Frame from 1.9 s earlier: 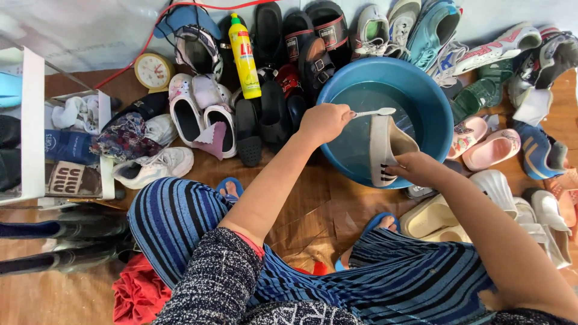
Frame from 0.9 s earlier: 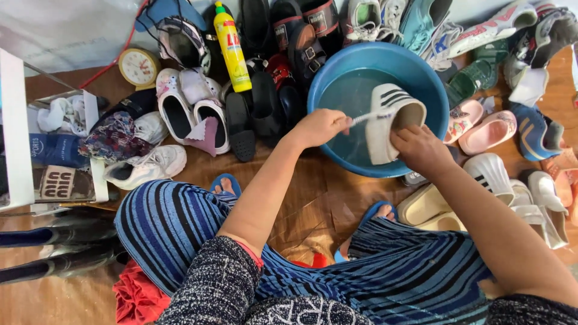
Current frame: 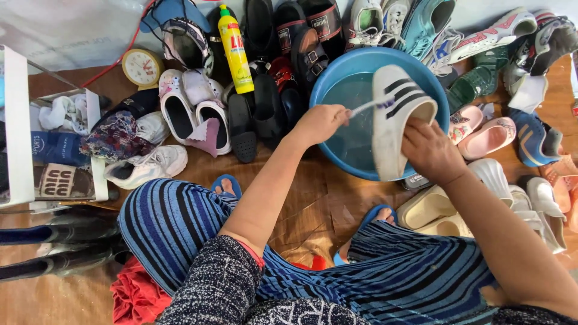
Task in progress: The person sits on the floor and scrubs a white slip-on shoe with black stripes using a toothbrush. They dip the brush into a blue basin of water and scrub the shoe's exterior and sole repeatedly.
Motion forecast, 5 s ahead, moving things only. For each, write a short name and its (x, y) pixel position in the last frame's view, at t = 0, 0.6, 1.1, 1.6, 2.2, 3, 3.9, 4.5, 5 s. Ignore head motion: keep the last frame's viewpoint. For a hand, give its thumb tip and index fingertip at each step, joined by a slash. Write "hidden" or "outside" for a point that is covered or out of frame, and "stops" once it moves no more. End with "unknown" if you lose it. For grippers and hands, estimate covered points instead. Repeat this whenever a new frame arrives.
white slip-on shoe with black stripes: (397, 117) (382, 113) (395, 109) (404, 119) (389, 130) (375, 133) (397, 132) (399, 137) (377, 129)
white toothbrush: (363, 108) (364, 107) (382, 112) (353, 148) (353, 149) (361, 93) (327, 113) (353, 118) (360, 115)
left hand: (347, 108)/(341, 125) (381, 138)/(356, 127) (391, 146)/(360, 126) (343, 142)/(335, 147) (343, 141)/(325, 150) (351, 94)/(334, 105) (320, 112)/(315, 117) (340, 115)/(339, 117) (345, 114)/(342, 118)
right hand: (399, 141)/(397, 137) (392, 136)/(385, 123) (400, 103)/(394, 106) (457, 120)/(415, 99) (441, 126)/(398, 107) (429, 123)/(378, 107) (442, 137)/(407, 118) (450, 142)/(415, 122) (427, 126)/(390, 110)

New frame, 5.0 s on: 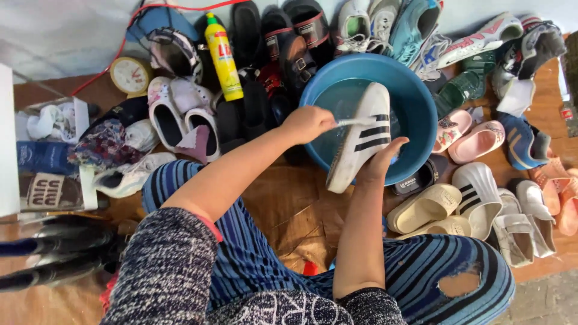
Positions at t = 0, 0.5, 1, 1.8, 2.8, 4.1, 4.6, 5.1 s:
white slip-on shoe with black stripes: (363, 135) (369, 136) (364, 134) (366, 139) (351, 129) (344, 120) (331, 120) (321, 110)
white toothbrush: (347, 122) (341, 138) (342, 125) (332, 145) (339, 118) (321, 76) (308, 62) (299, 41)
left hand: (332, 121)/(329, 125) (330, 136)/(320, 143) (328, 127)/(324, 133) (321, 140)/(302, 146) (327, 121)/(317, 126) (306, 86)/(302, 96) (315, 88)/(294, 79) (314, 84)/(297, 74)
right hand: (410, 132)/(376, 117) (418, 125)/(387, 115) (414, 131)/(380, 114) (414, 129)/(376, 118) (395, 133)/(359, 116) (305, 145)/(333, 142) (303, 144)/(323, 124) (319, 141)/(326, 132)

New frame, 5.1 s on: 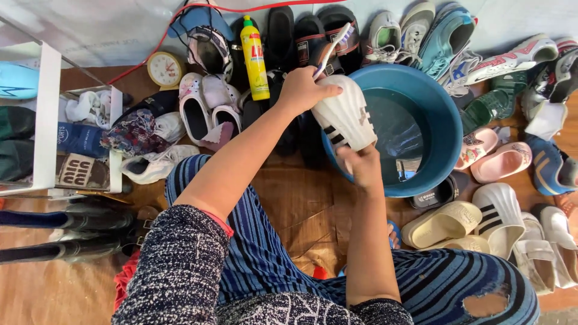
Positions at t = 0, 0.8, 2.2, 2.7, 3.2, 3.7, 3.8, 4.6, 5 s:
white slip-on shoe with black stripes: (345, 119) (379, 118) (374, 126) (379, 128) (381, 127) (378, 127) stops
white toothbrush: (329, 52) (344, 85) (362, 136) (351, 105) (349, 97) (362, 142) (361, 146) (365, 148) (348, 100)
left hand: (340, 93)/(324, 83) (332, 96)/(322, 97) (346, 132)/(338, 138) (338, 116)/(332, 122) (333, 103)/(326, 108) (347, 143)/(338, 148) (348, 143)/(338, 150) (346, 148)/(342, 153) (335, 108)/(328, 114)
right hand: (341, 150)/(348, 141) (391, 139)/(396, 130) (420, 137)/(400, 130) (417, 135)/(404, 130) (416, 134)/(403, 130) (418, 138)/(405, 130) (420, 139)/(406, 129) (421, 143)/(405, 133) (417, 141)/(402, 126)

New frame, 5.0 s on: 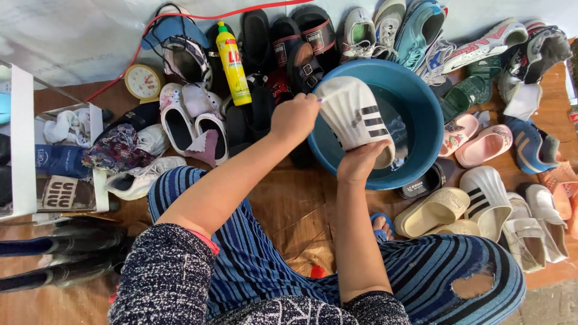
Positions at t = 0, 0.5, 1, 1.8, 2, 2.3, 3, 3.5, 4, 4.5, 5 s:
white toothbrush: (327, 96) (345, 128) (346, 136) (346, 134) (327, 97) (339, 122) (346, 133) (335, 108) (337, 100) (340, 115) (348, 139)
left hand: (314, 105)/(308, 111) (327, 129)/(321, 135) (329, 137)/(324, 142) (331, 132)/(323, 139) (313, 105)/(308, 110) (323, 125)/(318, 130) (335, 134)/(326, 138) (328, 117)/(318, 122) (327, 110)/(319, 115) (332, 123)/(323, 128) (336, 138)/(331, 144)

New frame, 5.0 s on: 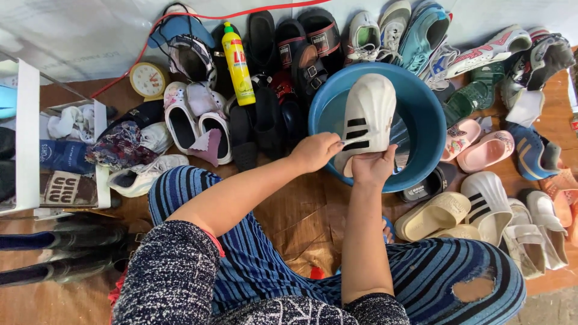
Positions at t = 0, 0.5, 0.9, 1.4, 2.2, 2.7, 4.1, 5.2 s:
white toothbrush: (351, 142) (339, 109) (343, 113) (334, 101) (335, 100) (335, 100) (324, 91) (322, 93)
left hand: (339, 140)/(335, 146) (332, 123)/(328, 127) (336, 121)/(328, 124) (325, 112)/(319, 121) (326, 111)/(316, 117) (324, 109)/(314, 115) (316, 104)/(307, 105) (311, 103)/(305, 103)
right hand: (397, 145)/(383, 130) (396, 145)/(382, 130) (399, 145)/(382, 126) (403, 144)/(387, 125) (395, 137)/(380, 122) (383, 137)/(373, 124) (334, 139)/(333, 136) (336, 140)/(332, 146)

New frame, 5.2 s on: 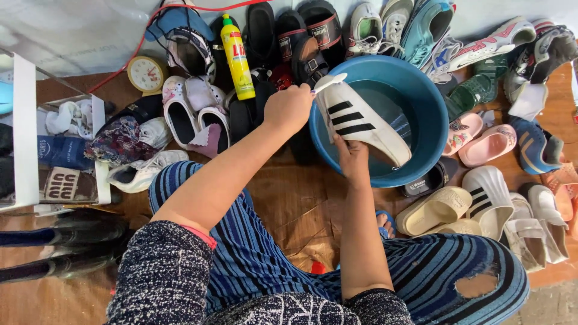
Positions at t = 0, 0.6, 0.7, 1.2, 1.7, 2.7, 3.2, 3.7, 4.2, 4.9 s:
white slip-on shoe with black stripes: (359, 122) (361, 121) (363, 122) (362, 120) (363, 119) (362, 118) (356, 119) (398, 131) (388, 126) (392, 132)
white toothbrush: (322, 87) (325, 95) (337, 116) (342, 122) (346, 131) (340, 118) (321, 95) (326, 117) (338, 166) (334, 103)
left hand: (311, 97)/(304, 97) (314, 106)/(307, 108) (324, 121)/(317, 124) (326, 124)/(321, 129) (333, 130)/(324, 136) (328, 118)/(318, 122) (308, 92)/(297, 100) (310, 121)/(307, 124) (331, 152)/(327, 155) (320, 101)/(312, 106)
right hand: (336, 135)/(332, 141) (339, 130)/(336, 131) (341, 131)/(338, 131) (348, 130)/(348, 126) (357, 129)/(352, 131) (364, 129)/(360, 135) (357, 133)/(354, 137) (405, 134)/(400, 142) (414, 139)/(401, 129) (387, 148)/(399, 131)

